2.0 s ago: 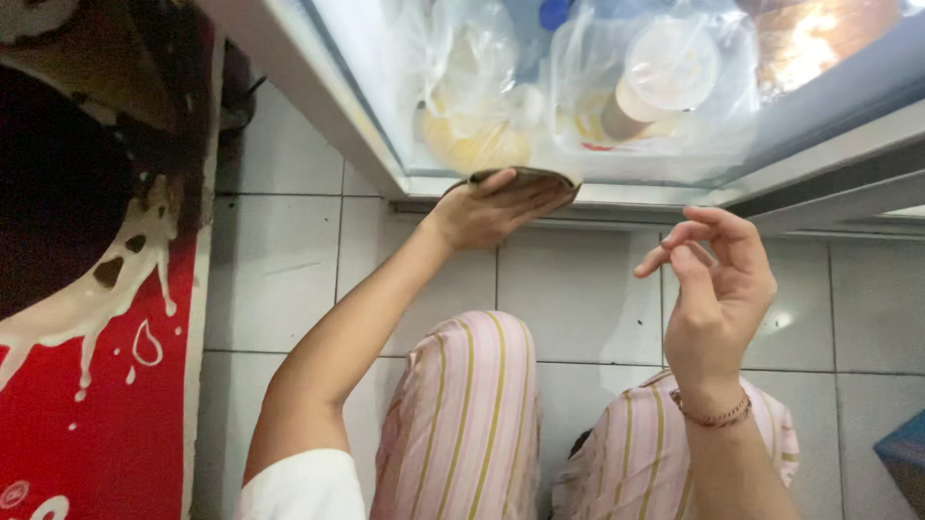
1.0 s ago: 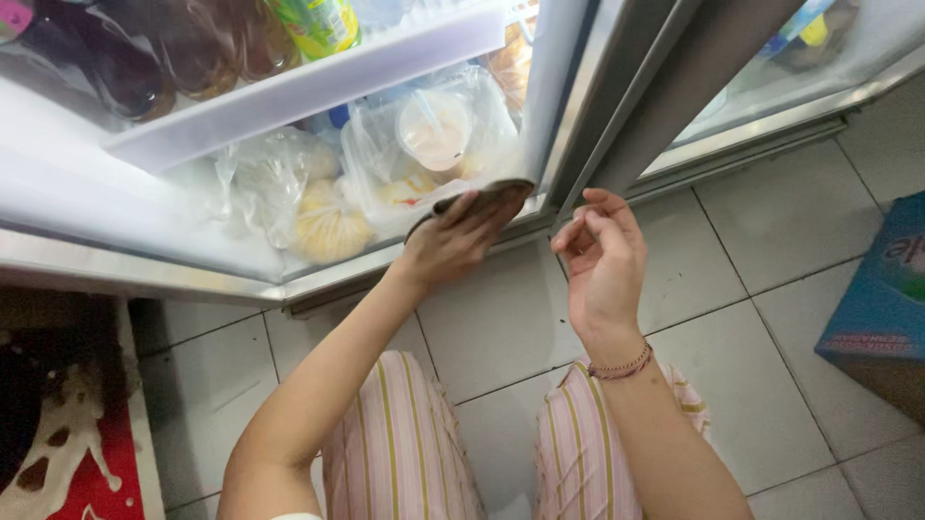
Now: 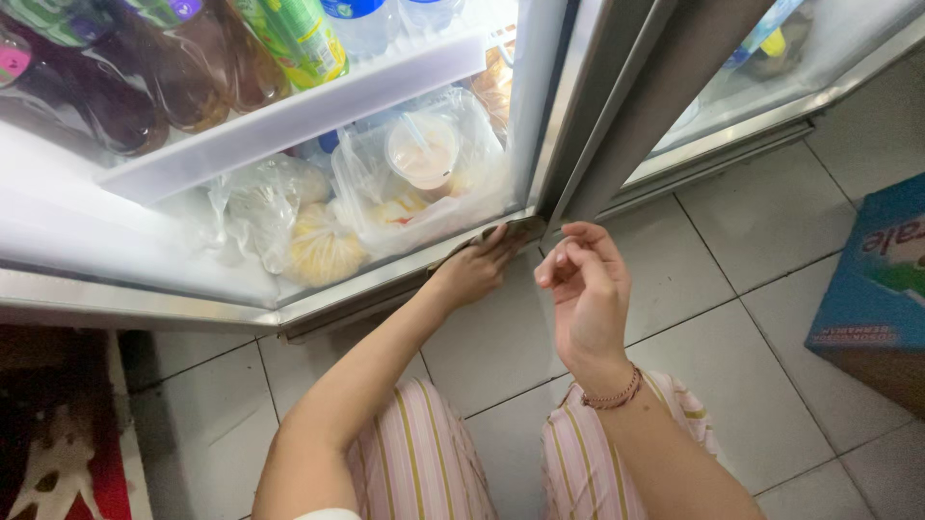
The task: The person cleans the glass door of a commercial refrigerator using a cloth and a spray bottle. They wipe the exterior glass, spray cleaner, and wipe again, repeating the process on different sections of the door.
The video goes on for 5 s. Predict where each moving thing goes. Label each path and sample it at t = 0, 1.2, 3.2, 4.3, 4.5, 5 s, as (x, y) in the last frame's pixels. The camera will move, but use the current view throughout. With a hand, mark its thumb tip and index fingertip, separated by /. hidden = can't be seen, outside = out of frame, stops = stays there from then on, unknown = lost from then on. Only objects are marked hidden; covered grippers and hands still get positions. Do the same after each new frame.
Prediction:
olive-green cloth: (503, 235) (549, 227) hidden hidden hidden hidden
left hand: (497, 274)/(508, 245) (536, 264)/(554, 244) unknown
right hand: (576, 247)/(569, 233) (629, 250)/(629, 238) unknown

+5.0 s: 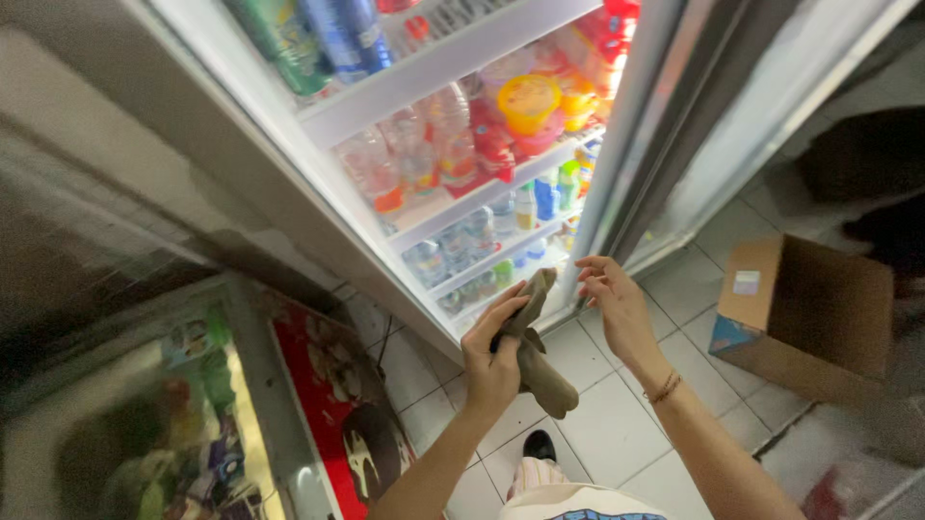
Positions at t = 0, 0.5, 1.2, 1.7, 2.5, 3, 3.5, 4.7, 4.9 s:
olive-green cloth: (535, 344) outside outside outside outside outside outside hidden hidden
green-and-white checkered cloth: hidden hidden outside outside outside outside outside (880, 430) (801, 392)
left hand: (513, 338)/(528, 303) (877, 487)/(873, 423) outside outside outside outside outside (859, 439)/(844, 370) (815, 417)/(810, 341)
right hand: (589, 280)/(576, 267) (899, 508)/(822, 486) outside outside outside outside outside outside (834, 400)/(831, 365)

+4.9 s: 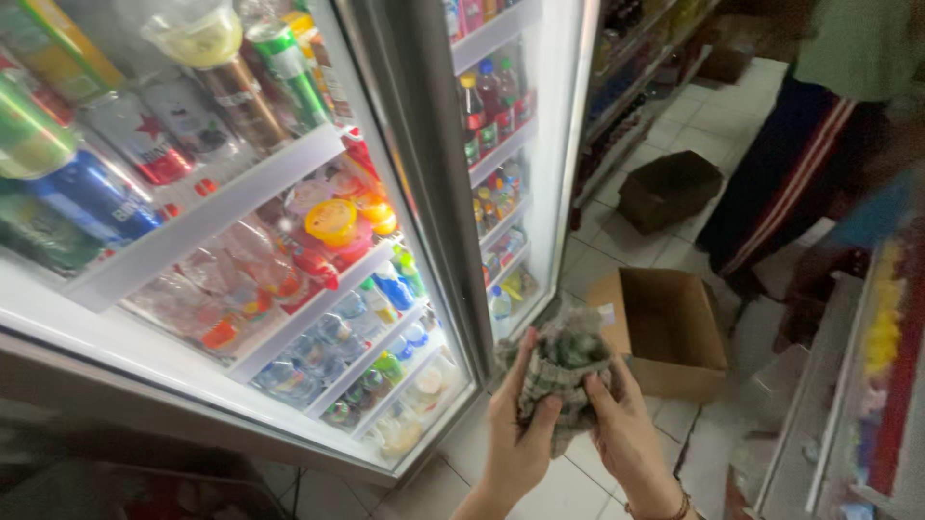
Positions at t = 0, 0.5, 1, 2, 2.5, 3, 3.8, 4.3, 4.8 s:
green-and-white checkered cloth: (561, 373) (428, 345) (279, 136) outside outside (219, 195) (85, 158) (261, 271) (192, 121)
left hand: (554, 392)/(536, 335) (445, 375)/(411, 296) (272, 156)/(224, 72) outside (229, 17)/outside (240, 217)/(250, 170) (140, 193)/(117, 144) (272, 282)/(277, 251) (227, 155)/(213, 115)
right hand: (596, 368)/(593, 340) (456, 310)/(434, 311) (338, 210)/(340, 131) outside outside (176, 14)/outside (158, 89)/(85, 18) (268, 172)/(217, 151) (295, 162)/(279, 132)

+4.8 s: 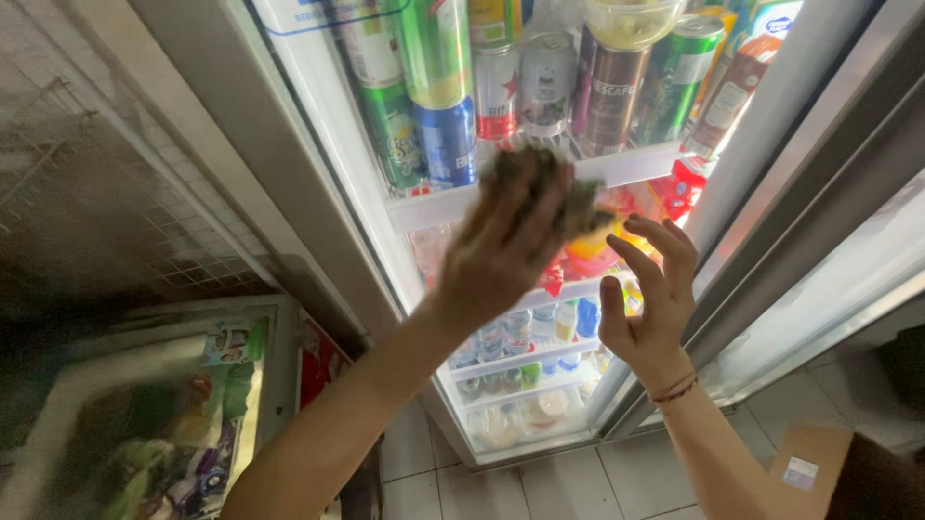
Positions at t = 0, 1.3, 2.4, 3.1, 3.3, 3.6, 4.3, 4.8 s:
green-and-white checkered cloth: (538, 195) (563, 238) (490, 268) (442, 246) (474, 342) (457, 361) (443, 346) (478, 353)
left hand: (548, 237)/(565, 205) (573, 266)/(582, 239) (496, 306)/(507, 290) (441, 289)/(443, 277) (483, 359)/(491, 343) (466, 384)/(472, 368) (471, 373)/(474, 357) (491, 374)/(505, 351)
right hand: (606, 272)/(611, 241) (621, 316)/(619, 305) (571, 382)/(564, 372) (547, 392)/(540, 382) (544, 400)/(536, 386) (542, 412)/(536, 402) (549, 438)/(543, 425) (568, 450)/(564, 437)

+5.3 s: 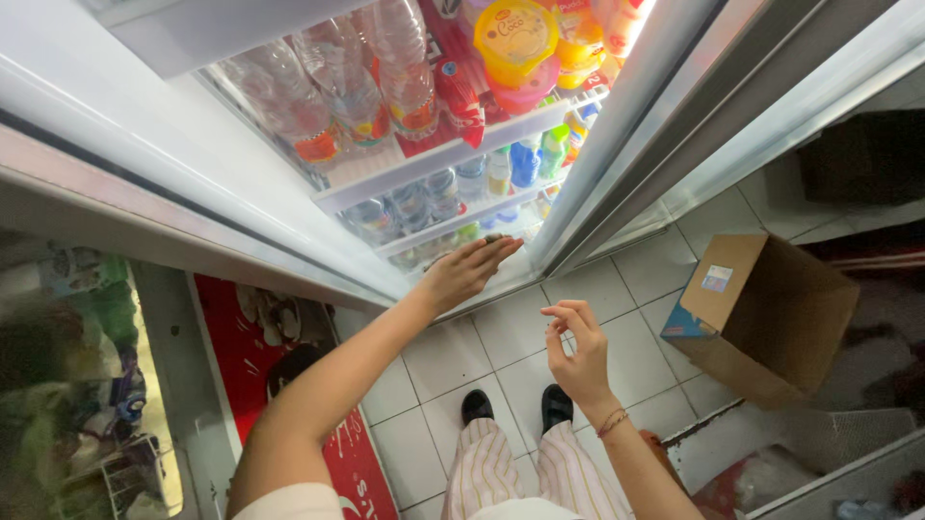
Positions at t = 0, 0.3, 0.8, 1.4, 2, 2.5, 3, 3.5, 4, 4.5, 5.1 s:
green-and-white checkered cloth: (484, 246) (512, 168) (498, 263) (562, 218) (456, 223) (419, 269) (437, 198) (465, 305) (506, 275) (507, 181) (647, 148)
left hand: (501, 255)/(518, 229) (546, 202)/(563, 173) (517, 283)/(526, 260) (562, 241)/(574, 225) (479, 221)/(491, 223) (440, 280)/(444, 269) (464, 242)/(466, 225) (484, 316)/(497, 300) (515, 288)/(528, 270) (543, 217)/(548, 191) (615, 180)/(639, 156)
right hand: (552, 326)/(546, 312) (540, 331)/(534, 318) (563, 295)/(561, 285) (581, 268)/(596, 251) (526, 271)/(548, 230) (496, 298)/(502, 270) (529, 334)/(529, 312) (532, 343)/(533, 323) (534, 333)/(535, 313) (553, 323)/(557, 301) (572, 313)/(579, 287)

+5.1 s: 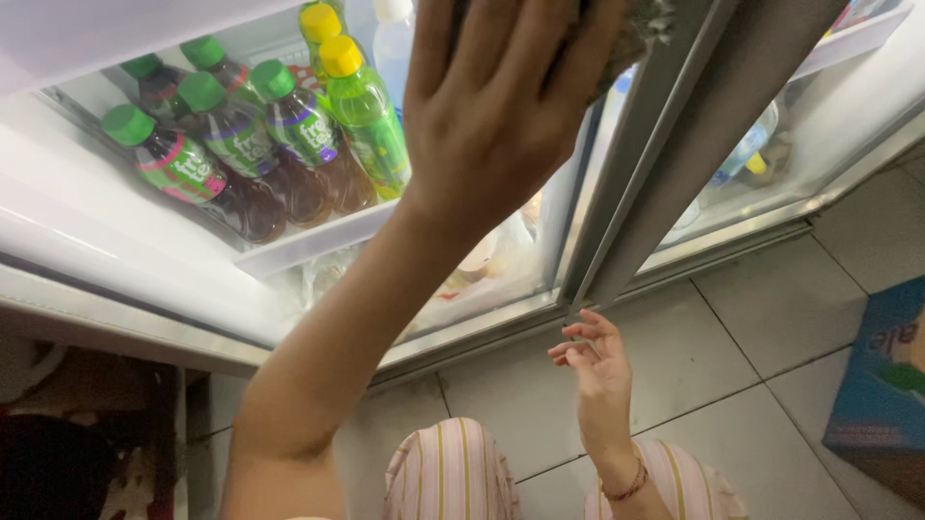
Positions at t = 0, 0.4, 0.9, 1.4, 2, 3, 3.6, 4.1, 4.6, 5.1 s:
green-and-white checkered cloth: (600, 36) (528, 315) (506, 257) (330, 268) (380, 319) (482, 321) (533, 247) (510, 335) (556, 321) (611, 404)
left hand: (565, 108)/(587, 49) (531, 340)/(546, 318) (522, 289)/(548, 270) (391, 306)/(386, 281) (402, 331)/(409, 314) (492, 337)/(510, 312) (558, 282)/(569, 256) (516, 358)/(529, 343) (571, 335)/(585, 317) (608, 410)/(616, 381)
right hand: (575, 352)/(581, 315) (578, 341)/(582, 307) (557, 354)/(559, 322) (523, 375)/(519, 346) (513, 380)/(507, 356) (556, 348)/(552, 329) (586, 345)/(579, 336) (594, 344)/(587, 336) (628, 339)/(624, 327) (695, 429)/(712, 406)

